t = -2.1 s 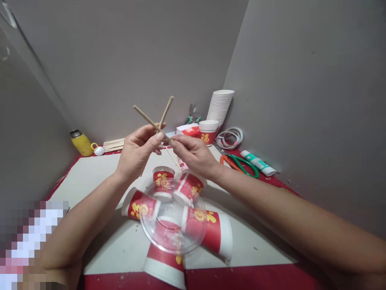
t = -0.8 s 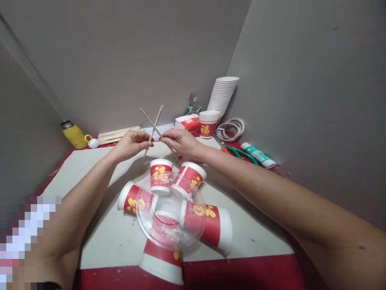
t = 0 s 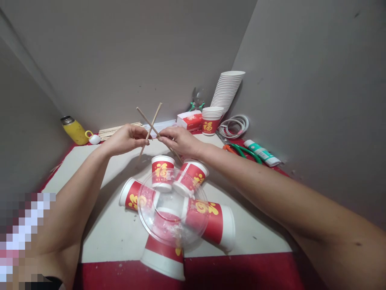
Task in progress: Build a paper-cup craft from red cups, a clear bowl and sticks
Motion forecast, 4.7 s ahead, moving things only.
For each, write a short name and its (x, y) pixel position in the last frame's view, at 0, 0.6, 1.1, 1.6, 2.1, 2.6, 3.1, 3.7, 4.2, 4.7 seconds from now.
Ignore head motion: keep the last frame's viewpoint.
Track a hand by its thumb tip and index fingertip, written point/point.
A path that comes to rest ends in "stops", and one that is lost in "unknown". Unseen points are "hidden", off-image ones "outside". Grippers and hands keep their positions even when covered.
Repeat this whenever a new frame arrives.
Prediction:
right hand: (158, 139)/(159, 143) (160, 145)/(158, 144) stops

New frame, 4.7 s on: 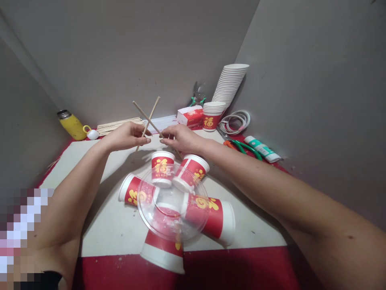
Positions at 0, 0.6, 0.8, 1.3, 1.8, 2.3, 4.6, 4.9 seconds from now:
red paper cup and clear bowl assembly: (172, 201) (172, 201) (172, 201) (172, 201) (172, 201) (172, 201) (201, 199) (181, 197)
left hand: (152, 143)/(152, 141) (152, 142)/(153, 141) (153, 143)/(153, 141) (156, 140)/(158, 137) (157, 134)/(157, 132) (156, 126)/(156, 126) (155, 128)/(155, 131) (154, 128)/(156, 130)
right hand: (161, 141)/(161, 142) (161, 141)/(161, 142) (162, 142)/(161, 140) (162, 140)/(162, 143) (171, 139)/(168, 141) (221, 186)/(210, 178) (243, 206)/(224, 180) (221, 211)/(199, 199)

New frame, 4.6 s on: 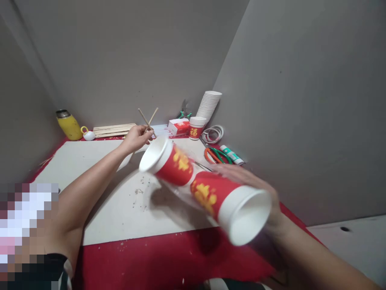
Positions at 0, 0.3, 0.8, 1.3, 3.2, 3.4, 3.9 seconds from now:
crossed pair of wooden sticks: (149, 125) (148, 125) (149, 125) (148, 124) (114, 138) (115, 138) (121, 139)
red paper cup and clear bowl assembly: (193, 184) (179, 184) (178, 197) (178, 196) (180, 197) (180, 199) (182, 195)
left hand: (155, 133)/(154, 135) (154, 133)/(155, 134) (154, 134)/(155, 134) (153, 135)/(153, 133) (114, 124)/(116, 126) (113, 133)/(111, 133) (126, 160)/(125, 157)
right hand: (221, 189)/(209, 168) (207, 194)/(192, 185) (200, 204)/(190, 195) (206, 207)/(195, 197) (190, 174)/(192, 173) (191, 176)/(193, 177) (195, 175)/(198, 173)

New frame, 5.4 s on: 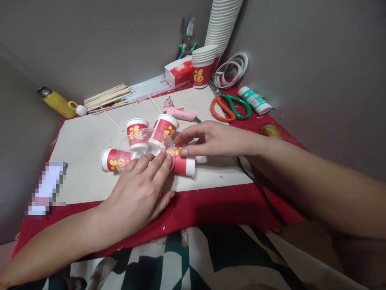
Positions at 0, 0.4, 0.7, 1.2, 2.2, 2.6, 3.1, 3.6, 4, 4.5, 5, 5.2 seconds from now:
red paper cup and clear bowl assembly: (150, 157) (149, 155) (149, 155) (149, 156) (142, 157) stops
pink hot glue gun: (178, 113) (178, 113) (178, 113) (178, 113) (178, 113) (169, 113) (186, 78) (218, 82) (219, 98) (192, 90) (174, 97) (174, 101)
left hand: (171, 189)/(171, 158) (171, 188)/(172, 158) (172, 189)/(172, 159) (175, 195)/(172, 157) (141, 197)/(145, 168) (141, 194)/(146, 174) (141, 192)/(145, 173) (142, 192)/(147, 171) (140, 206)/(144, 172) (152, 183)/(154, 147) (156, 166)/(152, 137) (157, 167)/(153, 138)
right hand: (178, 153)/(173, 150) (181, 169)/(170, 152) (180, 167)/(169, 155) (181, 168)/(167, 152) (182, 120)/(180, 111) (173, 119)/(177, 117) (189, 84)/(190, 88) (209, 94)/(201, 101) (201, 111)/(198, 116) (174, 104)/(174, 106) (164, 118)/(166, 116) (164, 119)/(167, 118)

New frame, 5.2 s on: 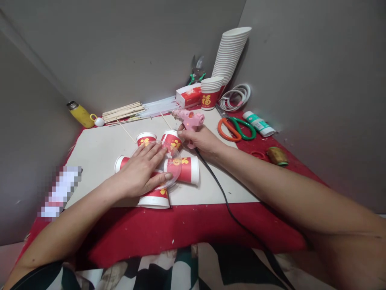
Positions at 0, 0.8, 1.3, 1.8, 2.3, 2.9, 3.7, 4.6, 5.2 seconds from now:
red paper cup and clear bowl assembly: (156, 166) (156, 165) (158, 164) (158, 165) (157, 169) (157, 169) (163, 167) (151, 139) (140, 136)
pink hot glue gun: (191, 121) (196, 118) (200, 116) (199, 117) (199, 119) (197, 123) (199, 122) (212, 113) (209, 115)
left hand: (171, 177)/(167, 150) (172, 185)/(171, 150) (179, 195)/(175, 158) (174, 189)/(174, 156) (98, 152)/(107, 151) (109, 191)/(119, 186) (140, 188)/(147, 188) (144, 158)/(144, 151) (139, 155)/(137, 149)
right hand: (178, 135)/(181, 133) (181, 131)/(185, 131) (184, 128)/(188, 129) (185, 130)/(187, 130) (184, 131)/(187, 131) (181, 133)/(186, 133) (181, 135)/(185, 130) (193, 121)/(196, 118) (190, 121)/(194, 120)

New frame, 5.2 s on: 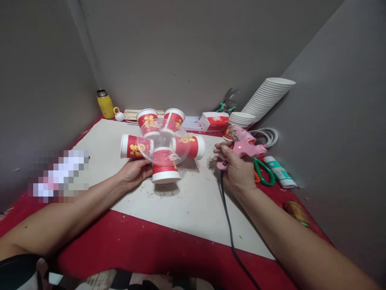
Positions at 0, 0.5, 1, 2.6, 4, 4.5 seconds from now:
red paper cup and clear bowl assembly: (163, 142) (161, 142) (157, 136) (143, 127) hidden (166, 143)
pink hot glue gun: (243, 146) (239, 148) (235, 146) (208, 154) (214, 150) (212, 153)
left hand: (154, 160)/(154, 153) (152, 156)/(154, 150) (149, 151)/(151, 148) (124, 129)/(140, 129) unknown
right hand: (221, 145)/(224, 145) (216, 149)/(219, 149) (215, 148)/(217, 148) (198, 161)/(200, 161) (207, 155)/(207, 156) (209, 160)/(214, 159)

